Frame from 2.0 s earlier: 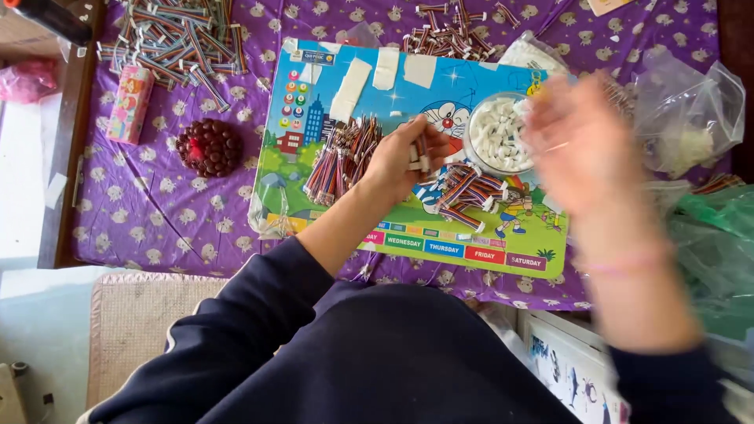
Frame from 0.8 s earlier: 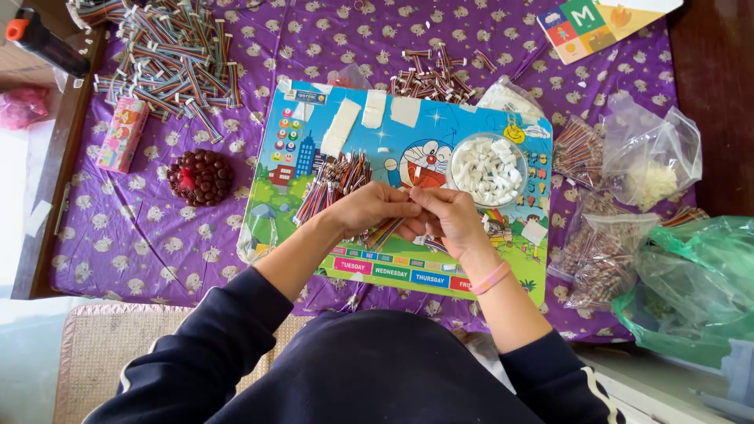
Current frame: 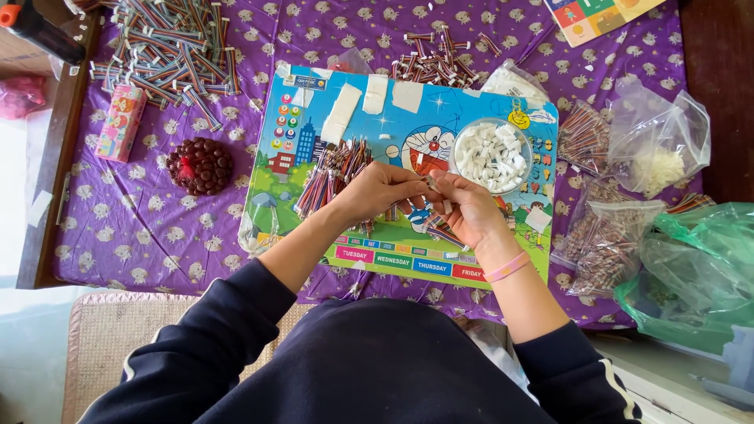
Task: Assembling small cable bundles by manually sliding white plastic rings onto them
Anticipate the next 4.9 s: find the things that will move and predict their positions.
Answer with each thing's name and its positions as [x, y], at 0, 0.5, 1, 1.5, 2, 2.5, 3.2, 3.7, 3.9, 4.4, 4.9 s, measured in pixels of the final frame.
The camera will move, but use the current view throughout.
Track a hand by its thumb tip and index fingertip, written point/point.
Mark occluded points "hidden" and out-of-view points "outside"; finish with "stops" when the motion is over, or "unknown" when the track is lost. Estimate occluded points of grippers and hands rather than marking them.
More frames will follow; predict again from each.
striped ribbon cable: [408, 200] [408, 201] [405, 217] [389, 214] [388, 207] [389, 206] [398, 210] [397, 201] [394, 194] [395, 200] [399, 204]
small white plastic connector: [429, 181] [429, 183] [429, 212] [422, 205] [423, 199] [422, 200] [422, 194] [422, 189] [422, 187] [420, 194] [422, 197]
left hand: [425, 187]/[431, 187] [422, 183]/[429, 185] [424, 218]/[429, 222] [414, 212]/[418, 215] [412, 205]/[415, 210] [413, 203]/[414, 207] [410, 211]/[411, 215] [416, 202]/[412, 206] [419, 185]/[415, 193] [416, 180]/[413, 192] [416, 198]/[422, 203]
right hand: [440, 184]/[434, 173] [432, 195]/[426, 174] [430, 202]/[423, 192] [431, 204]/[424, 196] [432, 200]/[425, 189] [432, 201]/[423, 191] [413, 212]/[413, 205] [421, 199]/[419, 193] [424, 194]/[421, 188] [424, 201]/[419, 194] [427, 200]/[424, 191]

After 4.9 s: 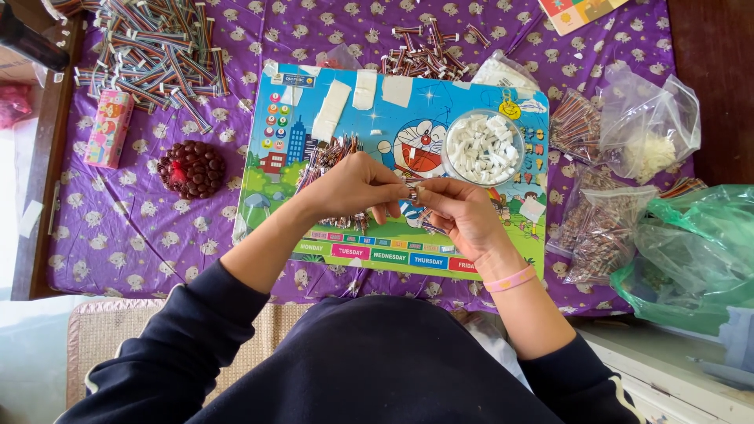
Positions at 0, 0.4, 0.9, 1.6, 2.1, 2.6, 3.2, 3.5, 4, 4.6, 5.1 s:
striped ribbon cable: [391, 200] [393, 200] [399, 204] [406, 187] [420, 181] hidden hidden hidden hidden hidden hidden
striped ribbon cable: hidden hidden hidden hidden hidden [397, 182] [397, 169] [401, 184] [398, 211] [380, 214] [379, 221]
small white plastic connector: hidden hidden hidden hidden hidden hidden hidden hidden [422, 187] [413, 192] [413, 211]
left hand: [407, 193]/[414, 198] [408, 191]/[410, 206] [406, 198]/[409, 208] [414, 192]/[401, 203] [402, 181]/[398, 189] [400, 201]/[386, 205] [409, 159]/[412, 168] [409, 163]/[414, 172] [420, 194]/[422, 204] [407, 198]/[411, 201] [406, 214]/[414, 215]
right hand: [419, 195]/[416, 186] [414, 198]/[415, 193] [409, 203]/[409, 197] [416, 194]/[416, 187] [442, 188]/[443, 183] [449, 192]/[450, 195] [400, 199]/[399, 204] [417, 178]/[411, 189] [410, 168]/[408, 177] [421, 190]/[413, 175] [414, 201]/[405, 189]

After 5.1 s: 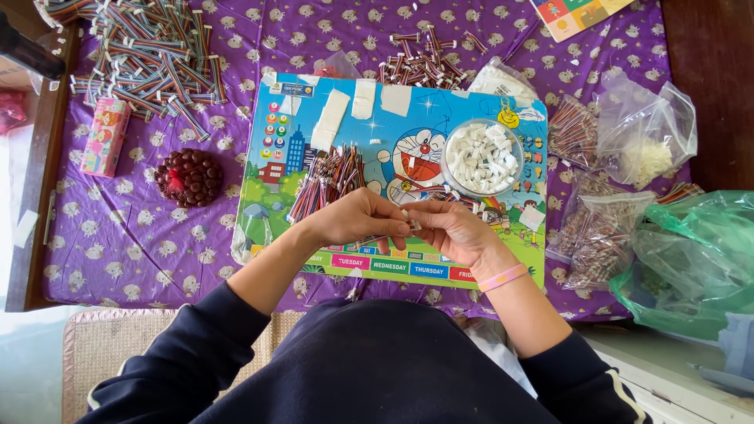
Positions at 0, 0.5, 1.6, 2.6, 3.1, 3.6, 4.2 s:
striped ribbon cable: [379, 234] [373, 219] [372, 225] [370, 227] [385, 229] [390, 222] [392, 220]

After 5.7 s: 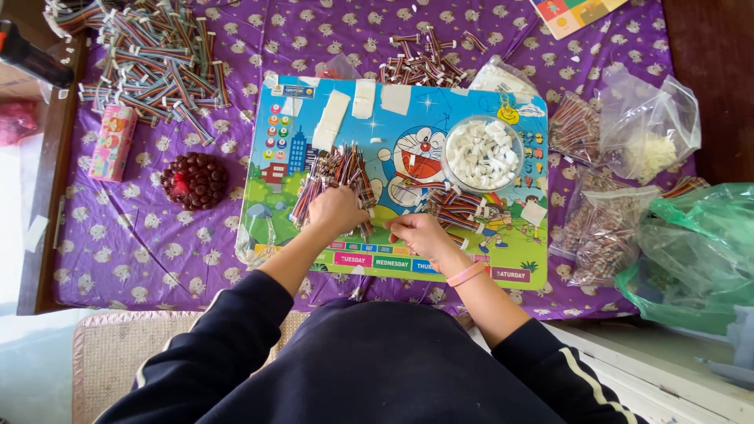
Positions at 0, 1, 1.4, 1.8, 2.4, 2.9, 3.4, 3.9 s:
striped ribbon cable: hidden [386, 186] [393, 228] [382, 225] [379, 234] [380, 237] [370, 231] [370, 230]
left hand: [360, 214]/[349, 219] [394, 182]/[403, 188] [404, 196]/[413, 206] [412, 206]/[414, 210] [406, 223]/[414, 223] [405, 230]/[414, 229] [398, 232]/[404, 233] [399, 228]/[404, 232]
right hand: [392, 227]/[384, 224] [395, 218]/[390, 221] [410, 195]/[400, 204] [407, 185]/[404, 189] [414, 212]/[407, 199] [415, 225]/[407, 214] [423, 228]/[412, 219] [422, 228]/[411, 217]

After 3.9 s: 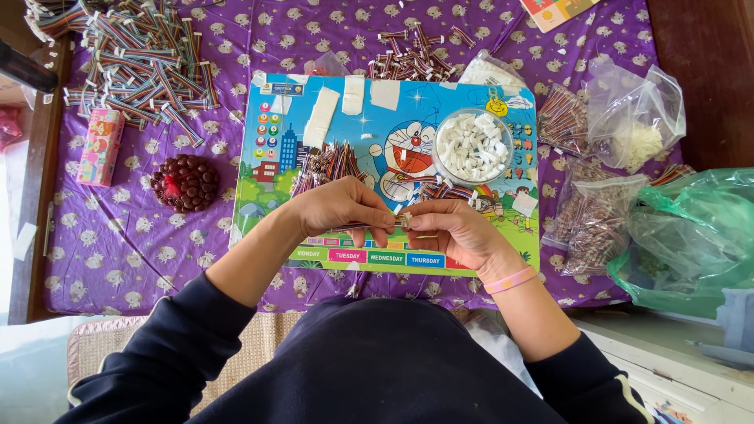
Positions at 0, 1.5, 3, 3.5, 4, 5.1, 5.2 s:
striped ribbon cable: [363, 226] [379, 228] [409, 192] hidden hidden hidden hidden
pile of cables with white connectors: [448, 196] [448, 196] [448, 196] [448, 192] [472, 195] [473, 201] [474, 201]
left hand: [391, 223]/[396, 227] [394, 229]/[399, 234] [381, 193]/[386, 206] [366, 217]/[366, 220] [364, 218]/[364, 222] [360, 223]/[362, 226] [360, 224]/[362, 228]
right hand: [414, 222]/[404, 213] [407, 226]/[404, 218] [442, 204]/[440, 198] [415, 204]/[422, 187] [423, 210]/[428, 194] [428, 207]/[415, 185] [401, 214]/[398, 190]

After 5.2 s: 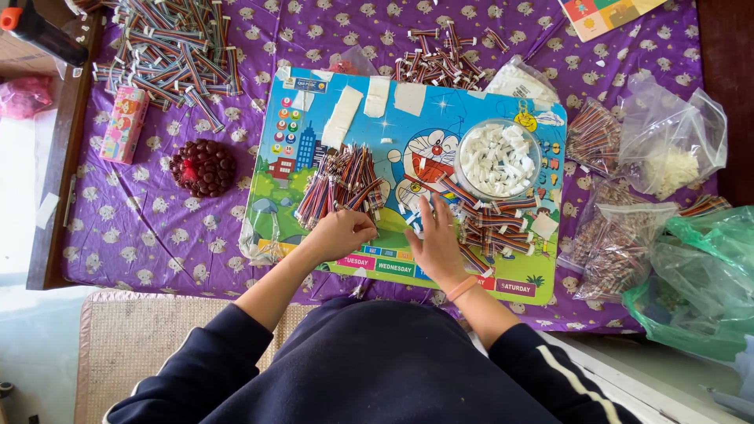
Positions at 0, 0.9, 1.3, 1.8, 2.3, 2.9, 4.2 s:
striped ribbon cable: hidden hidden [337, 185] [390, 189] [407, 209] [400, 238] [389, 238]
left hand: [375, 233]/[377, 236] [356, 217]/[354, 216] [347, 191]/[345, 195] [378, 194]/[383, 187] [412, 200]/[418, 209] [427, 211]/[434, 218] [415, 231]/[422, 237]
right hand: [417, 225]/[417, 200] [390, 219]/[402, 225] [394, 213]/[404, 222] [406, 184]/[394, 196] [404, 219]/[400, 219] [416, 188]/[410, 199] [427, 229]/[420, 213]

